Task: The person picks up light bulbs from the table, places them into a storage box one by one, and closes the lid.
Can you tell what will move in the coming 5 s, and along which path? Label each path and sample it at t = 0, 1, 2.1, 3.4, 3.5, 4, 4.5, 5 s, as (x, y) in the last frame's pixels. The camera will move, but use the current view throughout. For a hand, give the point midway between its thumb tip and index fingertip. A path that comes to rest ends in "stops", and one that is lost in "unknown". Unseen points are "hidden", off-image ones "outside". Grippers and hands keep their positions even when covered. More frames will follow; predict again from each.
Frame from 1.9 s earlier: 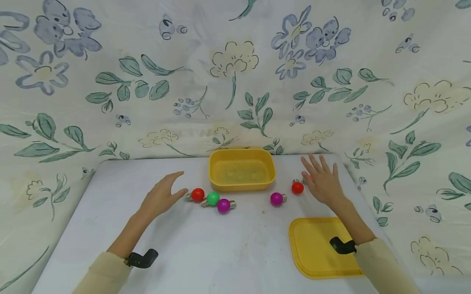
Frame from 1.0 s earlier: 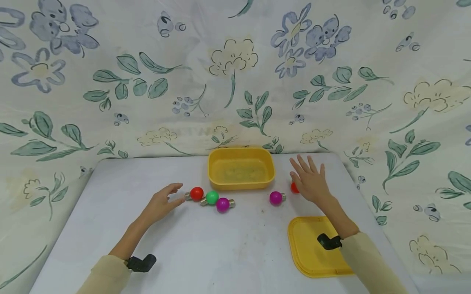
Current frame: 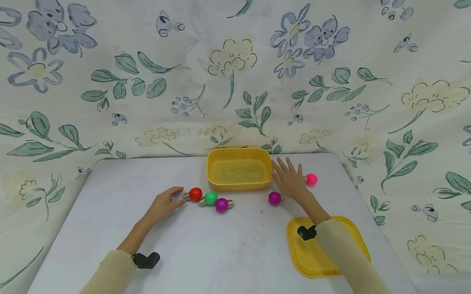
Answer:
red light bulb: (195, 194) (195, 195) (195, 188) (237, 172) (240, 172) (240, 173) stops
left hand: (175, 193) (178, 194) (178, 189) (222, 172) stops

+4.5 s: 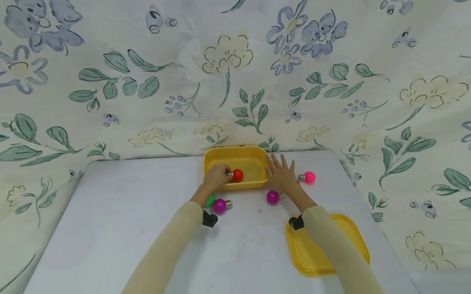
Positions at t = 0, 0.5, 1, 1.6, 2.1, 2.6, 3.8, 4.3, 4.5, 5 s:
green light bulb: (210, 200) (210, 200) (210, 200) (210, 200) (210, 200) (208, 199) (205, 184) (217, 168) (222, 166) (226, 162)
left hand: (221, 175) (219, 173) (213, 168) (199, 183) (195, 192) (197, 196) (193, 183) (206, 168) (210, 165) (216, 161)

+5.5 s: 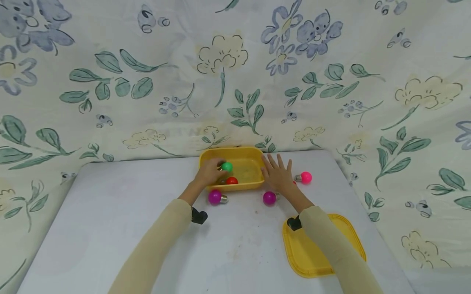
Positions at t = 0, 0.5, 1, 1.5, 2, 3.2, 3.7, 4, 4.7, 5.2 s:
purple light bulb: (216, 197) (216, 197) (216, 197) (216, 197) (216, 197) (216, 197) (216, 198) (218, 199) (223, 196) (220, 174)
left hand: (216, 166) (217, 169) (216, 169) (216, 167) (210, 176) (199, 194) (202, 196) (206, 196) (209, 194) (207, 173)

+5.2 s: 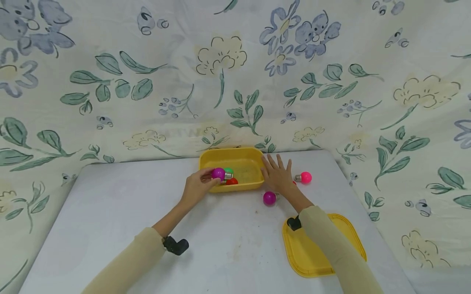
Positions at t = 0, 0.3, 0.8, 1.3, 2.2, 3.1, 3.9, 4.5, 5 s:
purple light bulb: (219, 174) (220, 168) (221, 163) stops
left hand: (206, 173) (209, 167) (210, 161) (211, 161) (210, 164) (209, 165) (206, 159) (197, 159) (196, 161)

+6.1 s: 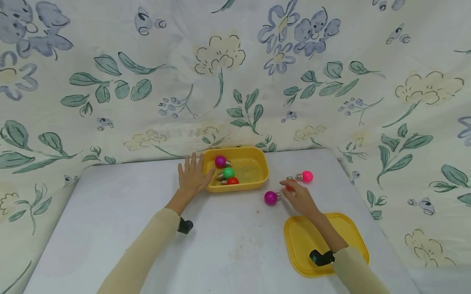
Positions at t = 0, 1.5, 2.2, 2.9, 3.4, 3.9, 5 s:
purple light bulb: (271, 198) (267, 199) (263, 185) (250, 171) (244, 172) (242, 176) (242, 177)
right hand: (269, 185) (259, 198) (255, 186) (243, 172) (236, 172) (234, 175) (238, 169)

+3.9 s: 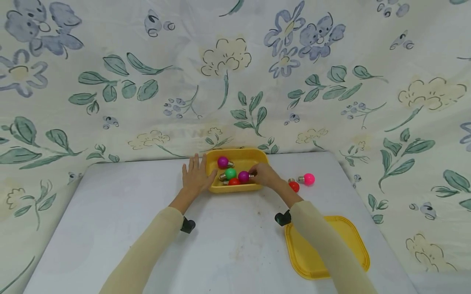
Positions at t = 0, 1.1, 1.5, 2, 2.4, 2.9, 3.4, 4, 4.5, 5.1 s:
red light bulb: (294, 186) (294, 186) (294, 186) (294, 186) (294, 186) (293, 187) (293, 186) (291, 179) (280, 169) (260, 162)
right hand: (236, 176) (240, 170) (249, 169) (265, 172) (277, 176) (280, 182) (279, 184) (278, 178) (267, 168) (248, 161)

